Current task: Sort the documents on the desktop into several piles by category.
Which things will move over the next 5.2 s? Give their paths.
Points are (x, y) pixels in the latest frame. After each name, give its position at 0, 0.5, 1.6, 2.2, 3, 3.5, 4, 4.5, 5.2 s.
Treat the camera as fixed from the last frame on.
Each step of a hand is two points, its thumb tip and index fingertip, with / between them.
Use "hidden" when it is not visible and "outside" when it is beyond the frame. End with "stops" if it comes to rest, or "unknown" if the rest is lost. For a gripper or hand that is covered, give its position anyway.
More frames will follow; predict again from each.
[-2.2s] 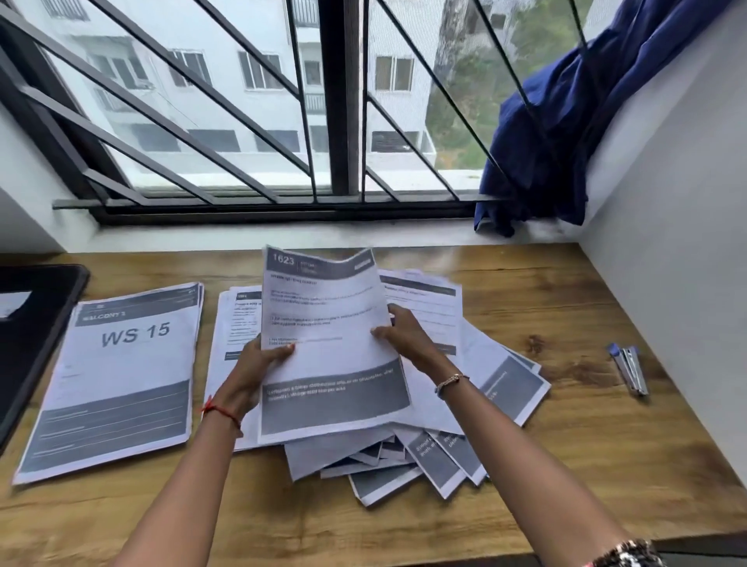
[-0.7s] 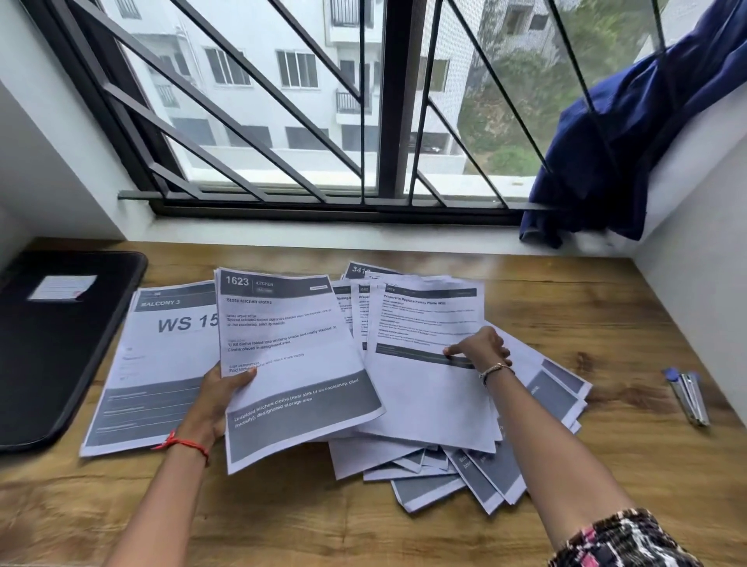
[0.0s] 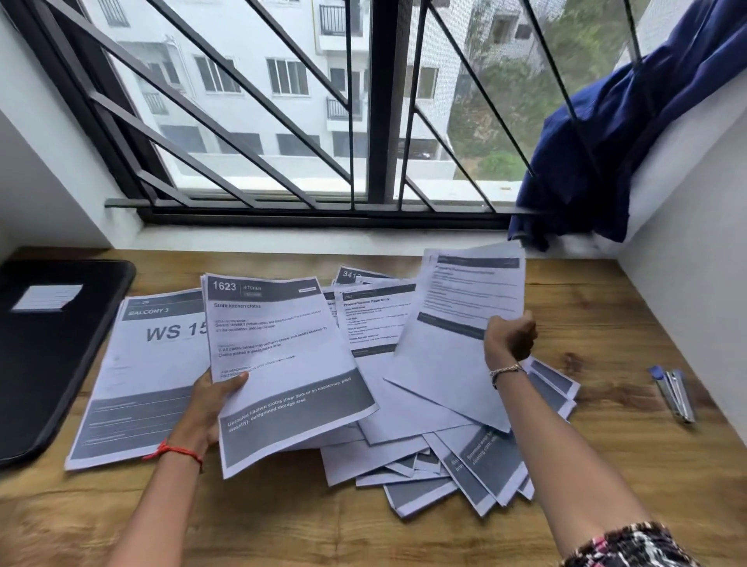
stack of gray-banded sheets with page 1623: (286, 365) (287, 375) (314, 351) (389, 334) (388, 338) (331, 356) (289, 380) (291, 378) (300, 378)
white forms with thin dark stripes: (458, 336) (414, 357) (485, 342) (592, 333) (605, 331) (594, 342) stops
gray-banded sheets headed 85: hidden hidden (463, 394) (463, 394) (463, 394) (475, 388) (461, 384) (450, 378) (475, 370)
left hand: (249, 380)/(248, 364) (249, 387)/(247, 369) (288, 357)/(276, 335) (363, 337)/(359, 321) (361, 340)/(361, 325) (301, 365)/(301, 343) (252, 394)/(251, 377) (256, 392)/(254, 374) (262, 389)/(260, 372)
right hand: (501, 325)/(513, 319) (443, 331)/(442, 327) (515, 330)/(519, 321) (628, 314)/(630, 306) (518, 345)/(533, 312) (467, 348)/(490, 317) (462, 348)/(497, 331) (486, 340)/(500, 335) (514, 338)/(511, 340)

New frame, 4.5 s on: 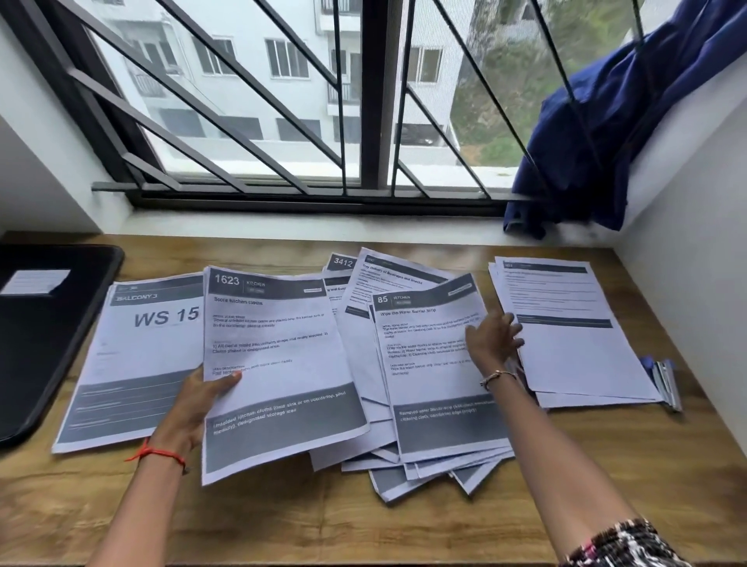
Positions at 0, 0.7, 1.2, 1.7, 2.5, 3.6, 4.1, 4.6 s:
stack of gray-banded sheets with page 1623: (278, 365) (287, 364) (301, 375) (291, 394) (321, 392) (345, 373) (359, 376) (346, 308)
gray-banded sheets headed 85: (438, 366) (463, 358) (462, 331) (378, 346) (319, 366) (346, 356) (359, 359) (348, 296)
white form with thin dark stripes: (364, 316) (364, 316) (364, 316) (379, 318) (400, 322) (510, 316) (551, 331) (555, 329)
left hand: (242, 378)/(241, 361) (249, 376)/(247, 358) (265, 380)/(262, 367) (261, 344)/(269, 344) (287, 363)/(288, 350) (310, 348)/(314, 339) (323, 352)/(327, 342) (308, 302)/(308, 286)
right hand: (476, 328)/(490, 323) (504, 326)/(500, 328) (511, 328)/(514, 316) (427, 342)/(422, 328) (404, 324)/(416, 319) (566, 316)/(561, 315) (554, 291)/(553, 285) (376, 284)/(380, 274)

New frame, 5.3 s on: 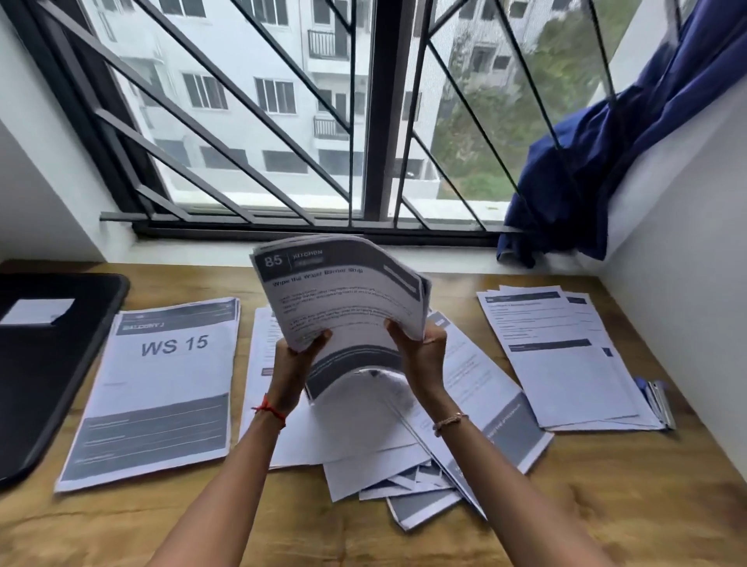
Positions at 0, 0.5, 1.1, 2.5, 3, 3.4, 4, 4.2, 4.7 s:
stack of gray-banded sheets with page 1623: (347, 313) (309, 319) (294, 393) (307, 402) (315, 404) (327, 348) (337, 308) (337, 306) (262, 336)
gray-banded sheets headed 85: (347, 313) (309, 316) (294, 390) (306, 399) hidden hidden hidden hidden hidden
gray-banded sheets headed 2639: (479, 403) (479, 403) (450, 400) (384, 346) (315, 394) (324, 345) (335, 307) (335, 305) (260, 335)
white form with thin dark stripes: hidden (407, 403) (407, 403) (407, 403) (407, 403) (407, 403) (407, 403) (407, 403) (370, 374)
left hand: (330, 332)/(324, 316) (277, 332)/(278, 317) (267, 400)/(264, 384) (278, 394)/(278, 384) (283, 396)/(283, 384) (296, 357)/(295, 342) (315, 334)/(309, 317) (306, 325)/(306, 315) (225, 345)/(224, 332)
right hand: (388, 320)/(394, 318) (407, 299)/(415, 300) (464, 380)/(483, 349) (399, 349)/(398, 335) (348, 368)/(350, 356) (360, 333)/(360, 323) (371, 317)/(374, 314) (371, 315)/(372, 311) (385, 353)/(409, 340)

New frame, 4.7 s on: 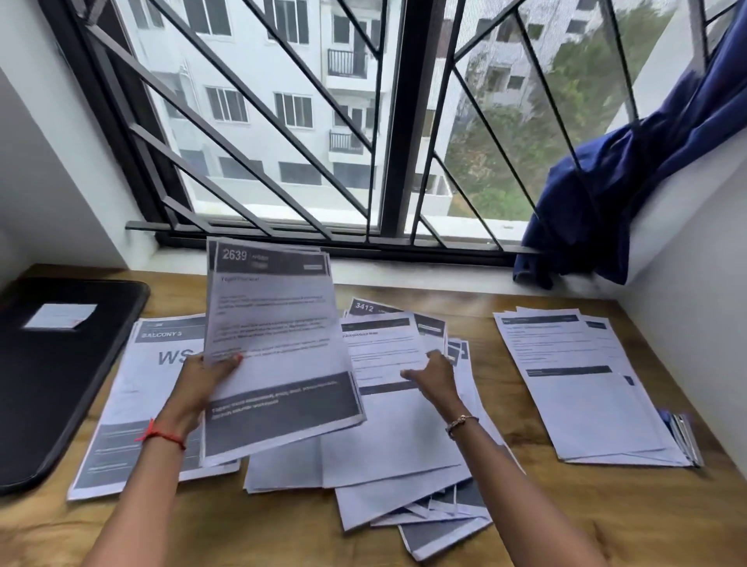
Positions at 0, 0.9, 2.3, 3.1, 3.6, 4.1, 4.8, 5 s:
stack of gray-banded sheets with page 1623: (278, 351) (268, 399) (327, 396) (233, 426) (272, 401) (314, 398) (210, 436) (179, 440)
gray-banded sheets headed 2639: (278, 351) (268, 399) (327, 396) (233, 426) (272, 401) (314, 398) (210, 436) (179, 440)
white form with thin dark stripes: (389, 397) (397, 394) (576, 385) (578, 383) (578, 383) hidden hidden hidden
white form with thin dark stripes: (391, 497) (391, 497) (391, 497) (388, 407) (481, 385) (574, 387) stops
white forms with thin dark stripes: (286, 465) (286, 465) (286, 465) (286, 465) (286, 465) (314, 431) (343, 397) (326, 397)
left hand: (241, 359)/(241, 345) (237, 407)/(235, 396) (306, 405)/(293, 385) (202, 440)/(202, 425) (246, 401)/(241, 389) (291, 401)/(285, 393) (176, 449)/(180, 427) (146, 452)/(151, 429)
right hand: (399, 372)/(424, 360) (422, 395)/(451, 369) (537, 339)/(536, 325) (407, 383)/(423, 361) (514, 352)/(514, 343) (600, 359)/(612, 332) (359, 373)/(380, 368) (351, 387)/(386, 368)

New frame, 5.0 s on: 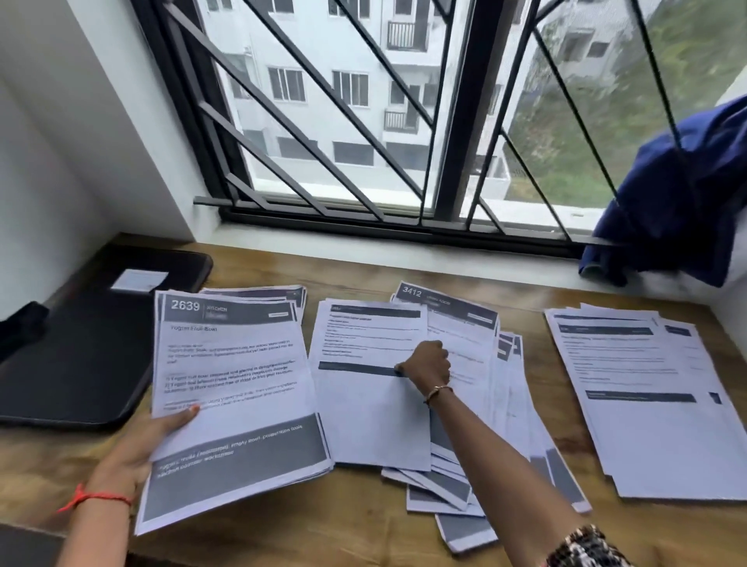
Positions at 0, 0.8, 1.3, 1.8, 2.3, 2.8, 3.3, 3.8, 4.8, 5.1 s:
stack of gray-banded sheets with page 1623: (233, 403) (298, 379) (371, 377) (353, 393) (371, 384) (420, 381) (419, 390) (389, 406) (440, 432) (443, 380)
gray-banded sheets headed 2639: (233, 403) (298, 379) (371, 377) (353, 393) (371, 384) (420, 381) (419, 390) (389, 406) (440, 432) (443, 380)
white forms with thin dark stripes: (371, 380) (464, 376) (630, 377) (649, 404) stops
gray-banded sheets headed 3412: (469, 403) (469, 403) (469, 403) (469, 403) (469, 403) (469, 403) (469, 403) (483, 445) (447, 436) (444, 377)
left hand: (205, 411)/(210, 390) (272, 382)/(270, 366) (350, 374)/(343, 355) (331, 396)/(325, 376) (343, 384)/(344, 372) (386, 368)/(385, 360) (386, 362)/(385, 357) (357, 374)/(360, 360) (402, 395)/(379, 389) (393, 358)/(379, 351)
right hand: (395, 371)/(431, 355) (508, 360)/(505, 354) (691, 378)/(684, 368) (600, 348)/(600, 337) (424, 380)/(424, 380) (472, 379)/(471, 376) (465, 379)/(489, 368) (469, 379)/(476, 376) (480, 403)/(480, 381) (480, 354)/(492, 334)

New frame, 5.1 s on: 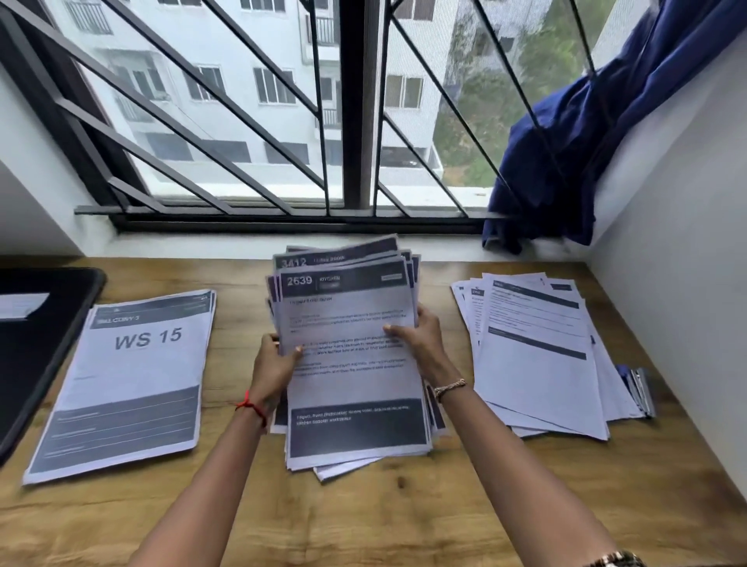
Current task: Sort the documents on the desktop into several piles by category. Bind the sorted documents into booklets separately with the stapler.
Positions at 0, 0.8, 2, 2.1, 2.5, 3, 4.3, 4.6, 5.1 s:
stack of gray-banded sheets with page 1623: (353, 360) (347, 317) (357, 304) (357, 301) (353, 304) (350, 308) (353, 378) stops
gray-banded sheets headed 2639: (353, 360) (349, 317) (359, 304) (359, 300) (356, 303) (353, 308) (355, 381) stops
gray-banded sheets headed 3412: (354, 357) (336, 311) (353, 303) (353, 299) (349, 302) (346, 305) (350, 376) stops
left hand: (304, 346)/(290, 342) (269, 321)/(280, 333) (325, 316)/(325, 308) (323, 311)/(324, 301) (326, 305)/(309, 295) (315, 292)/(312, 291) (302, 328)/(302, 323) (310, 325)/(302, 310) (312, 328)/(297, 309)
right hand: (383, 329)/(391, 309) (393, 283)/(400, 286) (385, 313)/(394, 302) (386, 309)/(394, 296) (381, 321)/(391, 303) (379, 304)/(388, 290) (360, 311)/(362, 297) (314, 311)/(311, 294) (325, 313)/(318, 307)

